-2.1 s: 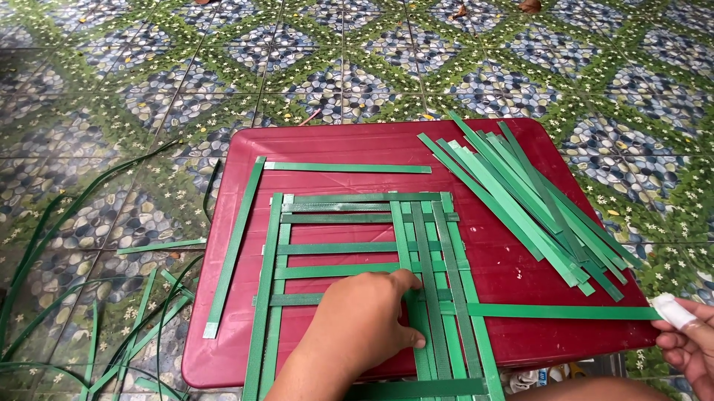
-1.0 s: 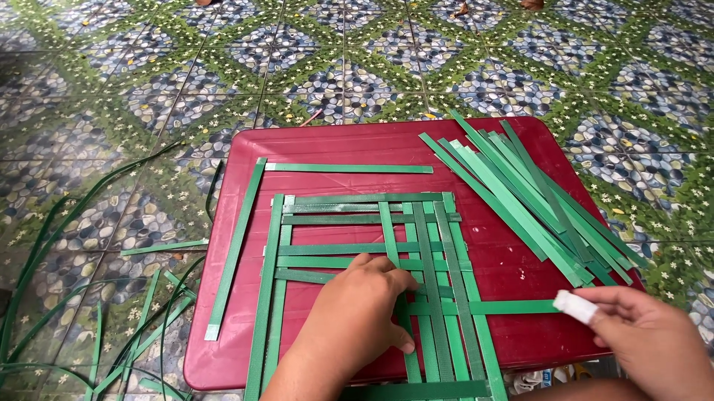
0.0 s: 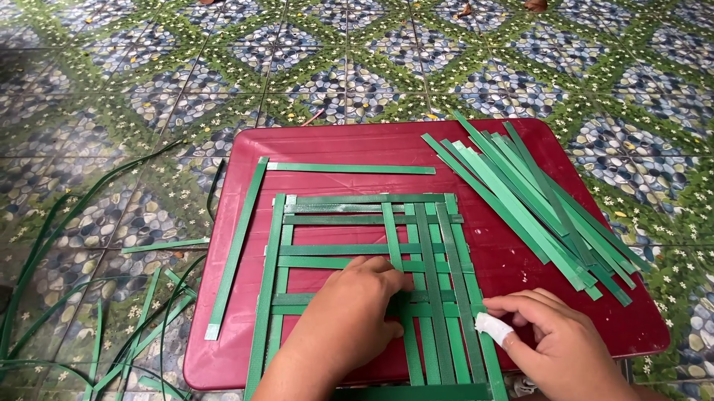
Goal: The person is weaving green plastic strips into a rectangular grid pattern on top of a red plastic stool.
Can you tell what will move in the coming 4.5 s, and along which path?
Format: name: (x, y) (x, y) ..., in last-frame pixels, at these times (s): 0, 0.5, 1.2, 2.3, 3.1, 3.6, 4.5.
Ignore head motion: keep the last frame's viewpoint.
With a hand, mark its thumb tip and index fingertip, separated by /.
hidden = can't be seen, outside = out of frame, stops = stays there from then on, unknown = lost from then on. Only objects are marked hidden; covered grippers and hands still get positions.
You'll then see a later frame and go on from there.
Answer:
green plastic strip: (377, 310) (378, 311) (379, 310) (379, 316) (378, 326) stops
left hand: (392, 333)/(409, 285) (377, 302)/(388, 283) (372, 304)/(381, 301) (384, 324)/(390, 312) (421, 342)/(399, 268) (415, 348)/(408, 276) (417, 347)/(411, 277)
right hand: (509, 336)/(484, 306) (504, 337)/(480, 302) (501, 334)/(480, 309) (506, 333)/(486, 311) (568, 284)/(564, 266) (570, 273)/(563, 256) (575, 270)/(572, 266)

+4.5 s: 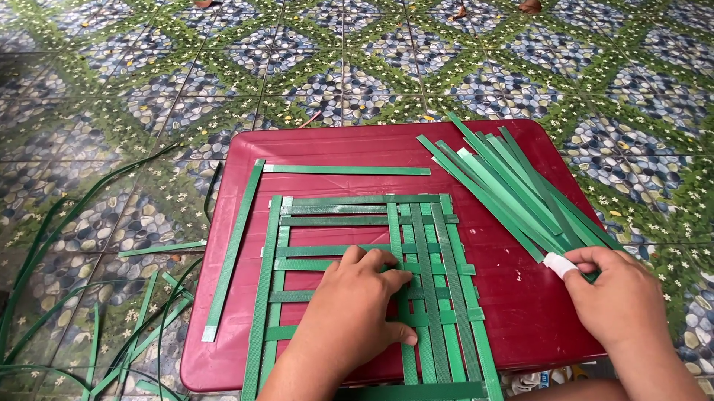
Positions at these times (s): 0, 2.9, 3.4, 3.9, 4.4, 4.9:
light green plastic strip: (522, 212) hidden (485, 347) (326, 338) (254, 346) (272, 345)

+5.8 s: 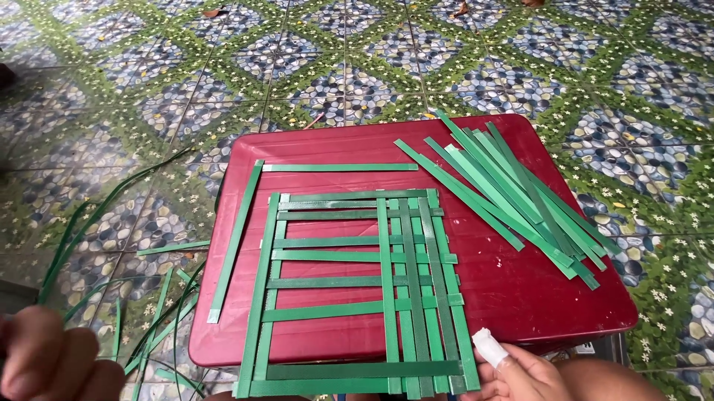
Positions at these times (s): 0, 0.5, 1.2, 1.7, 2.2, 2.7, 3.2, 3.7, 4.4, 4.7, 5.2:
green plastic strip: (364, 307) (364, 307) (361, 302) (357, 298) (359, 294) (359, 292) stops
light green plastic strip: (288, 338) (303, 348) (302, 341) (300, 342) (299, 337) (296, 337) (296, 336) (273, 346) (266, 331) (284, 327) (287, 325)
right hand: (493, 354)/(479, 350) (491, 362)/(481, 349) (482, 365)/(470, 349) (482, 367)/(470, 349) (479, 369)/(467, 349) (476, 366)/(466, 347) (477, 367)/(467, 347) (475, 366)/(465, 349) (478, 361)/(465, 344) (473, 366)/(462, 348) (474, 368)/(462, 353)

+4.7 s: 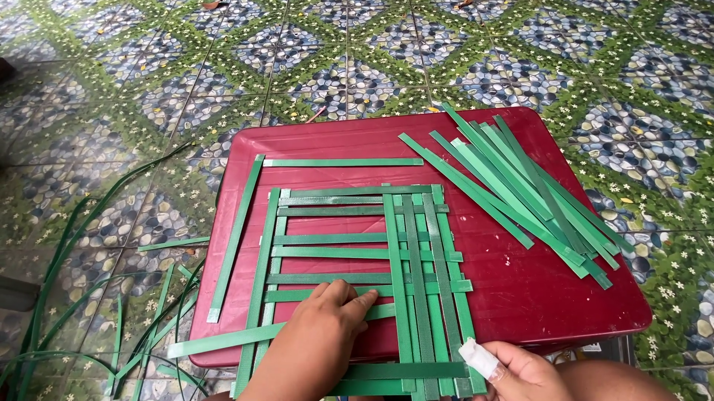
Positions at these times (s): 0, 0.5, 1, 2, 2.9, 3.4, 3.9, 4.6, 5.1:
light green plastic strip: (288, 330) (291, 328) (297, 323) (285, 331) (290, 324) (294, 321) (305, 318) (306, 315) (321, 311)
left hand: (357, 325)/(375, 291) (367, 325)/(376, 311) (404, 342)/(408, 301) (349, 313)/(364, 304) (353, 323)/(373, 307) (355, 325)/(372, 305) (365, 321)/(378, 306) (367, 320)/(379, 305) (381, 317)/(388, 308)

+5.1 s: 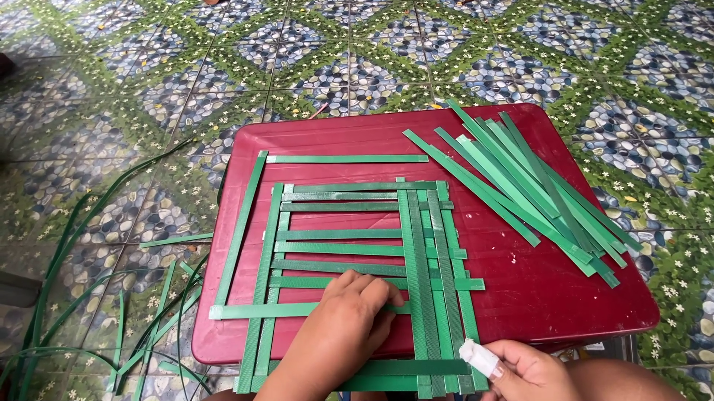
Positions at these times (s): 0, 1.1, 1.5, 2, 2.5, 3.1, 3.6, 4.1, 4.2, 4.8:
light green plastic strip: (324, 310) (339, 312) (341, 314) (355, 310) (360, 307) (371, 305) stops
left hand: (384, 315)/(392, 307) (401, 315)/(411, 300) (380, 324)/(390, 296) (396, 314)/(399, 301) (375, 315)/(381, 300) (391, 318)/(402, 294) (374, 308)/(385, 294) (417, 334)/(409, 277) (422, 339)/(413, 279) (423, 341)/(409, 280)

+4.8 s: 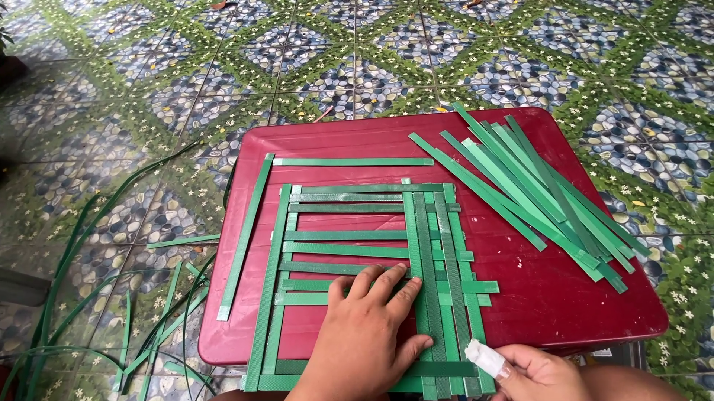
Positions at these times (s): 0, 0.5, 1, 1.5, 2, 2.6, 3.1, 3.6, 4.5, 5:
left hand: (432, 340)/(418, 279) (426, 333)/(415, 278) (423, 332)/(413, 277) (433, 336)/(418, 271) (415, 330)/(402, 282) (410, 302)/(391, 251) (408, 320)/(399, 279) (411, 324)/(400, 280) (411, 323)/(399, 277) (412, 324)/(397, 273)
right hand: (494, 370)/(482, 357) (493, 373)/(482, 357) (496, 375)/(482, 357) (490, 369)/(481, 357) (492, 372)/(481, 360) (494, 372)/(481, 360) (492, 373)/(479, 359) (519, 350)/(506, 305) (499, 318)/(479, 277) (511, 310)/(479, 270)

